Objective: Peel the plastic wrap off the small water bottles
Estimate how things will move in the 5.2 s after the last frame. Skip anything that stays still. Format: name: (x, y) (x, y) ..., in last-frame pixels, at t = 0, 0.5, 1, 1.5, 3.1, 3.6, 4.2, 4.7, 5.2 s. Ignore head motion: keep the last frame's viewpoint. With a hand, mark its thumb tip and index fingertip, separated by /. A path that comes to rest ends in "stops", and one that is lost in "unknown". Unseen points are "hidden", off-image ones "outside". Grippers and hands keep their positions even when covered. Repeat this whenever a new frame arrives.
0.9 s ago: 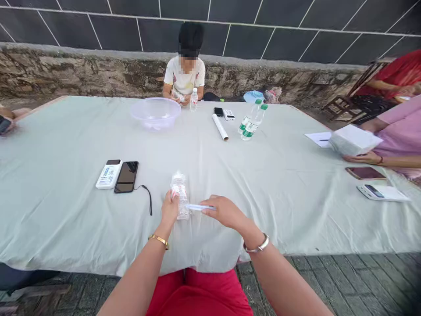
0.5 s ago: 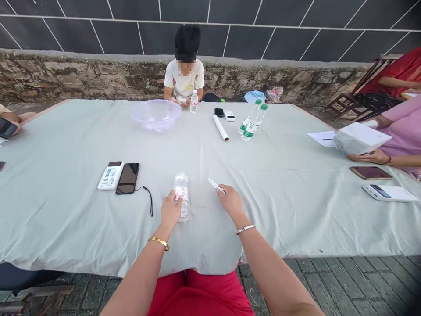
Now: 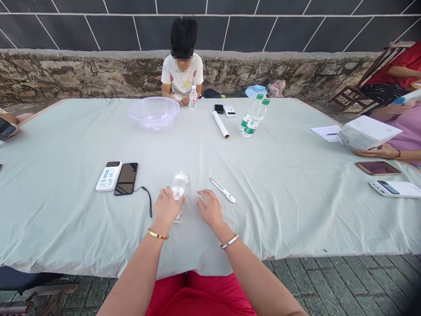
small red-label water bottle: (178, 195) (179, 195) (177, 197) (180, 196) (191, 193) (205, 195) (206, 195) (205, 168) (203, 168)
clear plastic wrap: (179, 193) (179, 195) (172, 198) (178, 196) (181, 200) (177, 197) (170, 202) (168, 192) (168, 226)
left hand: (182, 195)/(173, 195) (179, 193)/(174, 199) (155, 190)/(156, 198) (169, 188)/(169, 198) (170, 192)/(172, 196) (149, 193)/(148, 197) (148, 199)/(146, 203) (156, 196)/(154, 202) (184, 203)/(182, 204)
right hand: (200, 198)/(196, 192) (185, 197)/(184, 194) (185, 194)/(185, 192) (178, 197)/(189, 184) (185, 194)/(191, 177) (204, 194)/(211, 182) (205, 195)/(205, 187) (199, 177)/(208, 164) (190, 199)/(162, 209)

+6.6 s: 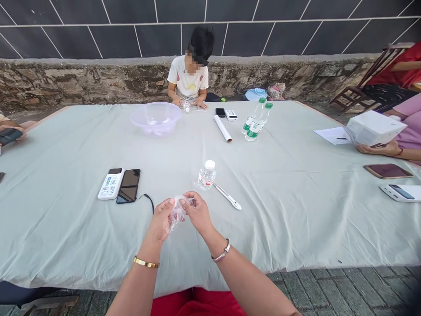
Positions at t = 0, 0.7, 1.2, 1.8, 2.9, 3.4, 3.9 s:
small red-label water bottle: (207, 176) (209, 176) (212, 136) (210, 132) stops
clear plastic wrap: (177, 212) (159, 180) (157, 170) (157, 117) hidden hidden hidden
left hand: (173, 198)/(176, 208) (165, 176)/(157, 176) (164, 167)/(160, 169) (162, 116)/(154, 118) (174, 207)/(174, 216) stops
right hand: (181, 200)/(183, 198) (203, 188)/(215, 177) (206, 143)/(212, 142) (204, 151)/(209, 146) (218, 203)/(213, 200) stops

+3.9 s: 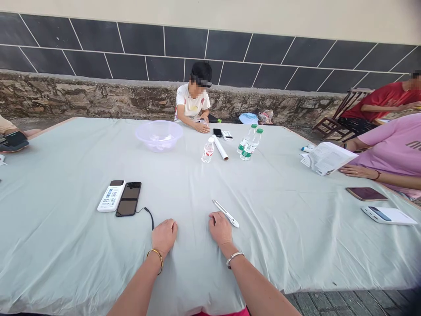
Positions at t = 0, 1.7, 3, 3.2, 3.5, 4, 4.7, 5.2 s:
white utility knife: (226, 213) (226, 213) (226, 213) (226, 213) (226, 213) (226, 213) (211, 207) (202, 230)
small red-label water bottle: (203, 122) (203, 122) (189, 141) (188, 154) (183, 201) (185, 230) (187, 227) (182, 222)
clear plastic wrap: hidden (190, 137) (190, 143) (190, 158) (187, 203) (183, 220) (182, 223) (176, 221)
right hand: (214, 218)/(209, 217) (203, 208)/(199, 207) (187, 152)/(194, 151) (187, 168)/(192, 165) (185, 212)/(188, 202) (180, 233)/(183, 225) (211, 211)/(211, 210) (205, 232)/(200, 230)

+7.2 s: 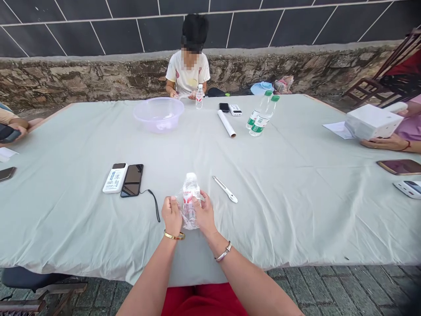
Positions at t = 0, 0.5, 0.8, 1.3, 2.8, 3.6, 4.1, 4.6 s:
small red-label water bottle: (191, 201) (189, 210) (189, 207) (186, 211) (195, 196) (200, 198) (202, 204) (205, 211)
clear plastic wrap: (188, 204) (186, 209) (186, 211) (186, 211) (183, 197) (185, 199) (183, 212) (174, 218)
left hand: (176, 195)/(177, 206) (167, 194)/(169, 206) (181, 203)/(173, 195) (178, 196)/(177, 200) (189, 207)/(185, 215) (178, 219)/(172, 222) (175, 197)/(177, 202) (156, 195)/(156, 198)
right hand: (192, 197)/(196, 191) (190, 203)/(183, 205) (183, 208)/(187, 202) (182, 213)/(185, 203) (191, 200)/(201, 187) (199, 192)/(198, 196) unknown

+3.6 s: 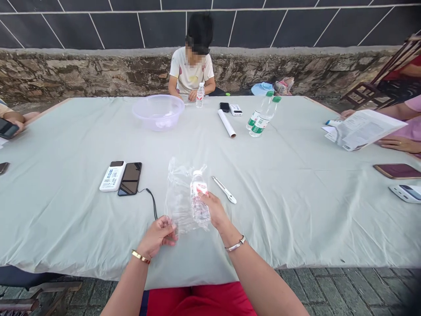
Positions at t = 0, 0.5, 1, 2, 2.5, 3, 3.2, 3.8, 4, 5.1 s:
small red-label water bottle: (199, 198) (201, 205) (204, 212) (213, 173) (209, 165) stops
clear plastic wrap: (184, 198) (183, 212) (177, 217) (165, 206) (178, 199) (163, 220) (171, 223) (176, 207) (173, 209) (181, 197)
left hand: (177, 219)/(171, 222) (175, 197)/(176, 202) (155, 194)/(155, 198) (145, 192)/(146, 200) (173, 196)/(175, 205) (148, 192)/(140, 187) (156, 205)/(155, 194) (153, 192)/(154, 198) (157, 186)/(159, 190) (181, 206)/(178, 201)

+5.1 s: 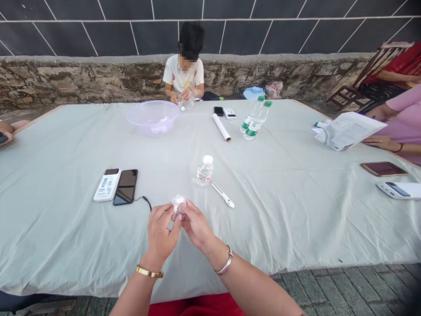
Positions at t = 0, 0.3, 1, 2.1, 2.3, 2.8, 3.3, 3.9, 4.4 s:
small red-label water bottle: (205, 171) (205, 171) (206, 171) (205, 147) (208, 136) (210, 123) stops
clear plastic wrap: (178, 206) (173, 206) (158, 203) (181, 194) (182, 196) (158, 144) (153, 114) (150, 117) (150, 117)
right hand: (182, 202)/(177, 201) (176, 208)/(172, 199) (200, 181)/(209, 171) (201, 160)/(208, 159) (204, 148)/(211, 146) (204, 134)/(215, 129) (208, 146)/(213, 142) (210, 201)/(206, 188) (199, 206)/(197, 195)

